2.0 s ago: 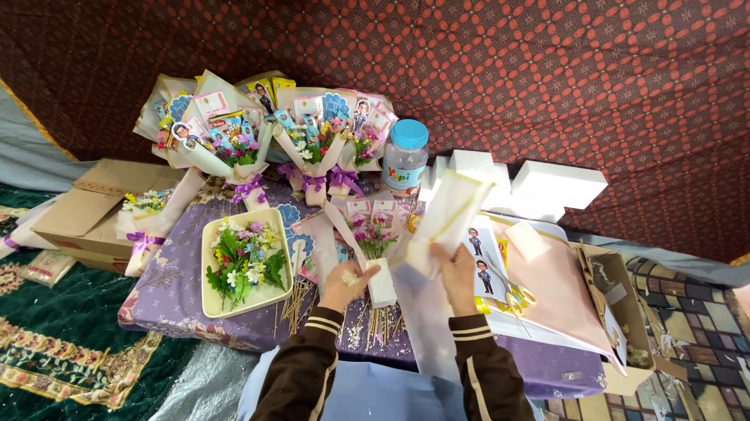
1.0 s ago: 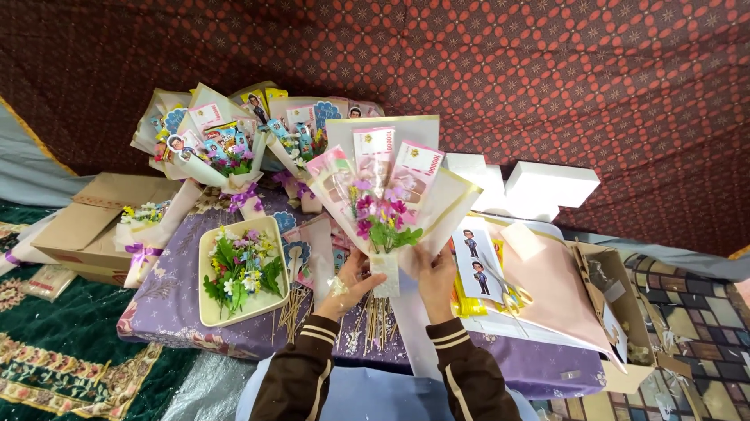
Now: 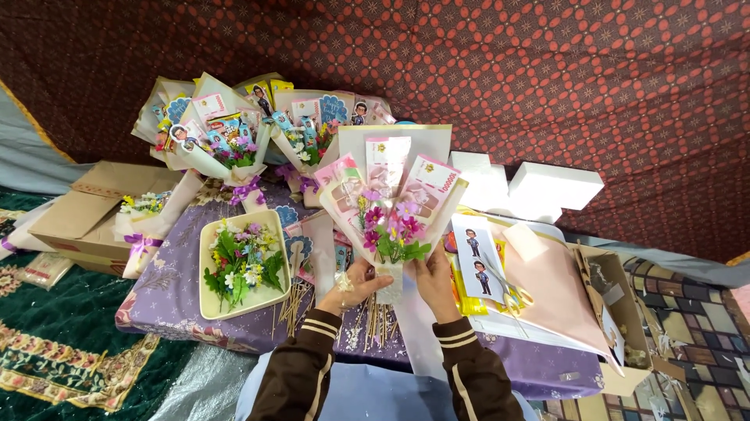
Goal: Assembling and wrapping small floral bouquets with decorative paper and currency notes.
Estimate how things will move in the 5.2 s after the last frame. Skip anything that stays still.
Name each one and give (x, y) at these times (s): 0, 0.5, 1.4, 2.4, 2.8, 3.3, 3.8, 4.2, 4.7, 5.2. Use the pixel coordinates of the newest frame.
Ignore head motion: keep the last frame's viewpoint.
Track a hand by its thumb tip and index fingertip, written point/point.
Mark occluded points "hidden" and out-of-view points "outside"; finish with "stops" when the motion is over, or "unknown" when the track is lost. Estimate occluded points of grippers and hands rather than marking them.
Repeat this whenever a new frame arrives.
bouquet of pink flowers and banknotes: (388, 210) (380, 203) (378, 202) (376, 199) (380, 200) (381, 202) (388, 202) (378, 201) stops
folded gold-edged wrapping paper: (444, 216) (435, 211) (432, 207) (432, 201) (437, 202) (437, 205) (445, 207) (438, 201) (433, 204) (429, 209)
left hand: (389, 284)/(383, 258) (390, 274)/(382, 248) (390, 270)/(381, 246) (386, 268)/(378, 246) (384, 267)/(377, 243) (389, 270)/(381, 245) (389, 266)/(378, 246) (385, 264)/(373, 246) (383, 267)/(379, 243) (402, 269)/(374, 240)
right hand: (418, 258)/(422, 234) (407, 257)/(413, 235) (402, 262)/(403, 252) (399, 266)/(400, 249) (397, 260)/(399, 252) (401, 264)/(398, 252) (400, 264)/(395, 256) (396, 264)/(393, 253) (387, 270)/(385, 253) (395, 272)/(381, 260)

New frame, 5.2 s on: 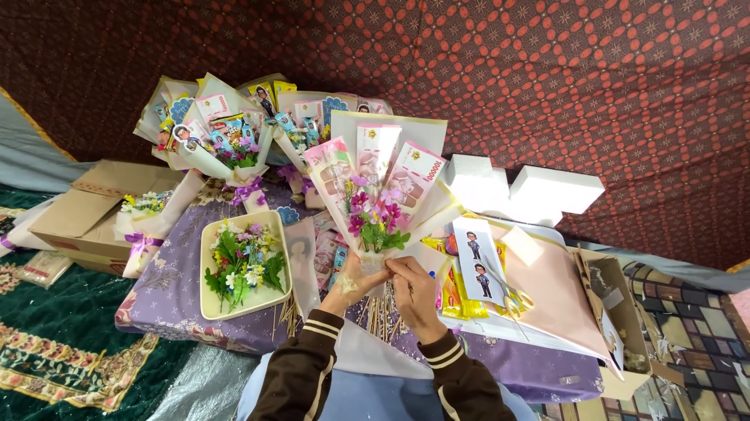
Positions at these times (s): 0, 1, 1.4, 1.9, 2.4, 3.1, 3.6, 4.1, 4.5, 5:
bouquet of pink flowers and banknotes: (375, 203) (420, 226) (400, 216) (370, 203) (360, 209) (344, 202) (352, 200) (386, 213) (342, 200) (334, 200)
folded gold-edged wrapping paper: (431, 213) (454, 242) (436, 242) (410, 219) (390, 210) (363, 205) (380, 209) (428, 243) (371, 209) (352, 208)
blue tape dispenser: (428, 277) (428, 277) (428, 277) (428, 277) (417, 284) (405, 249) (404, 252) (413, 272) (399, 249) (394, 246)
left hand: (404, 272)/(376, 243) (402, 296)/(399, 260) (399, 289)/(394, 259) (389, 270)/(366, 236) (386, 273)/(374, 259) (377, 269)/(373, 255) (386, 275)/(379, 263) (389, 291)/(380, 276) (369, 274)/(363, 262) (372, 270)/(366, 253)
right hand: (397, 275)/(383, 262) (457, 247)/(458, 258) (525, 219)/(519, 211) (449, 248)/(452, 248) (428, 297)/(422, 280) (407, 269)/(403, 258) (424, 255)/(414, 238) (415, 263)/(407, 263) (424, 255)/(427, 263) (420, 251)/(427, 258)

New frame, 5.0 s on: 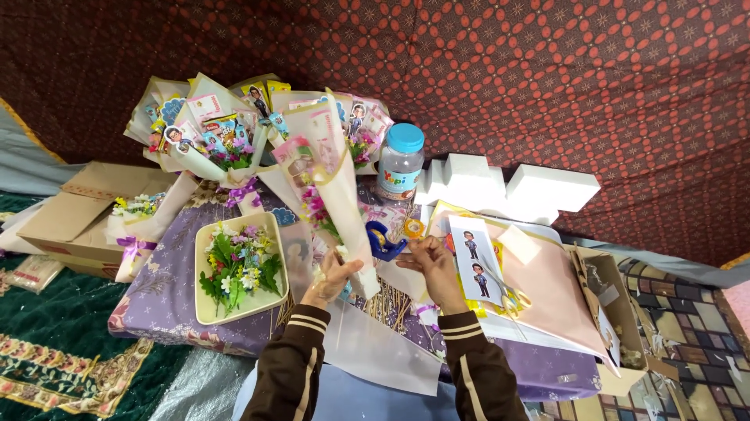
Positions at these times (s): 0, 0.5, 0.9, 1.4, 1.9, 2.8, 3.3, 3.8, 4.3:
bouquet of pink flowers and banknotes: (326, 196) (332, 198) (342, 209) (351, 212) (349, 217) (349, 213) (351, 218) (351, 215) (376, 222)
folded gold-edged wrapping paper: (345, 205) (336, 204) (334, 214) (342, 220) (343, 225) (343, 220) (345, 226) (346, 222) (371, 230)
blue tape dispenser: (384, 242) (393, 274) (399, 284) stops
left hand: (365, 266)/(360, 249) (358, 269)/(363, 251) (338, 288)/(368, 264) (337, 287)/(368, 265) (336, 289)/(365, 266) (341, 292)/(371, 269) (340, 294)/(370, 274) (342, 297)/(370, 280) (355, 307)/(388, 279)
right hand: (413, 246)/(420, 254) (405, 269)/(421, 253) (393, 274)/(395, 277) (373, 293)/(374, 294) (367, 291)/(371, 290) (376, 287)/(381, 290) (376, 286)/(381, 291) (366, 281)/(378, 280) (378, 287)/(402, 261)

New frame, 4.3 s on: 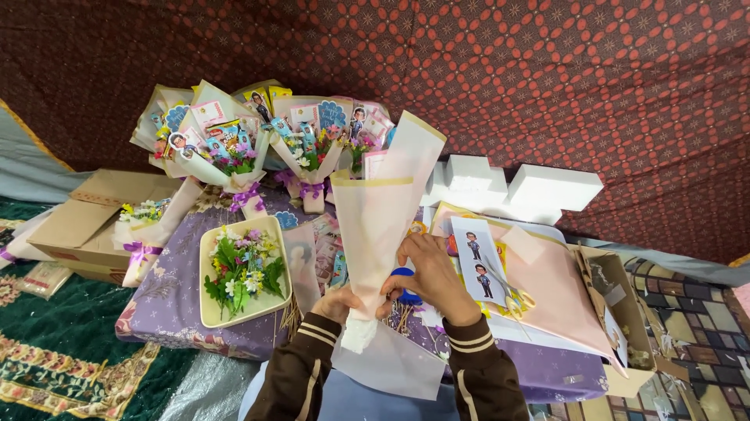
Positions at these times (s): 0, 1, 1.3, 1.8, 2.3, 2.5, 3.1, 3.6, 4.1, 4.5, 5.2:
bouquet of pink flowers and banknotes: (376, 226) (354, 196) (374, 196) (367, 190) (422, 185) (421, 184) (415, 188) (394, 200) (381, 198) stops
folded gold-edged wrapping paper: (371, 234) (404, 191) (416, 184) (400, 177) hidden hidden hidden (356, 180) hidden hidden hidden
blue tape dispenser: (404, 285) (404, 285) (404, 285) (404, 285) (404, 285) (404, 285) (404, 285) (404, 285) (404, 285) (408, 284) (404, 257)
left hand: (356, 312)/(390, 283) (371, 263)/(357, 241) (375, 257)/(365, 234) (382, 260)/(363, 249) (398, 266)/(387, 256) (396, 261)/(380, 247) (383, 254)/(383, 253) (384, 261)/(379, 247) (386, 257)/(383, 249) (381, 254)/(380, 248) (368, 254)/(376, 246)
right hand: (379, 291)/(402, 264) (373, 257)/(380, 249) (388, 249)/(394, 243) (387, 250)/(390, 237) (411, 259)/(401, 249) (410, 260)/(400, 248) (409, 257)/(394, 248) (397, 260)/(387, 247) (418, 241)/(407, 242) (413, 305)/(411, 293) (423, 265)/(412, 253)

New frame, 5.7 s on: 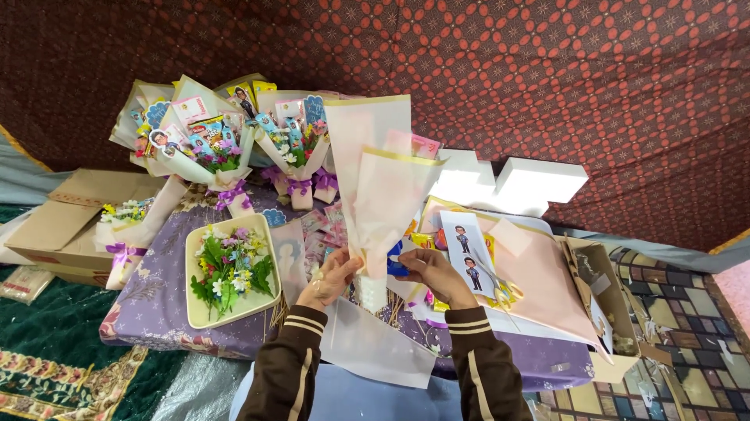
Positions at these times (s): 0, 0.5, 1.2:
bouquet of pink flowers and banknotes: (376, 196) (344, 187) (340, 184)
blue tape dispenser: (396, 260) (384, 242) (382, 238)
left hand: (363, 257)/(365, 251) (339, 251)/(345, 241) (337, 248)/(344, 240)

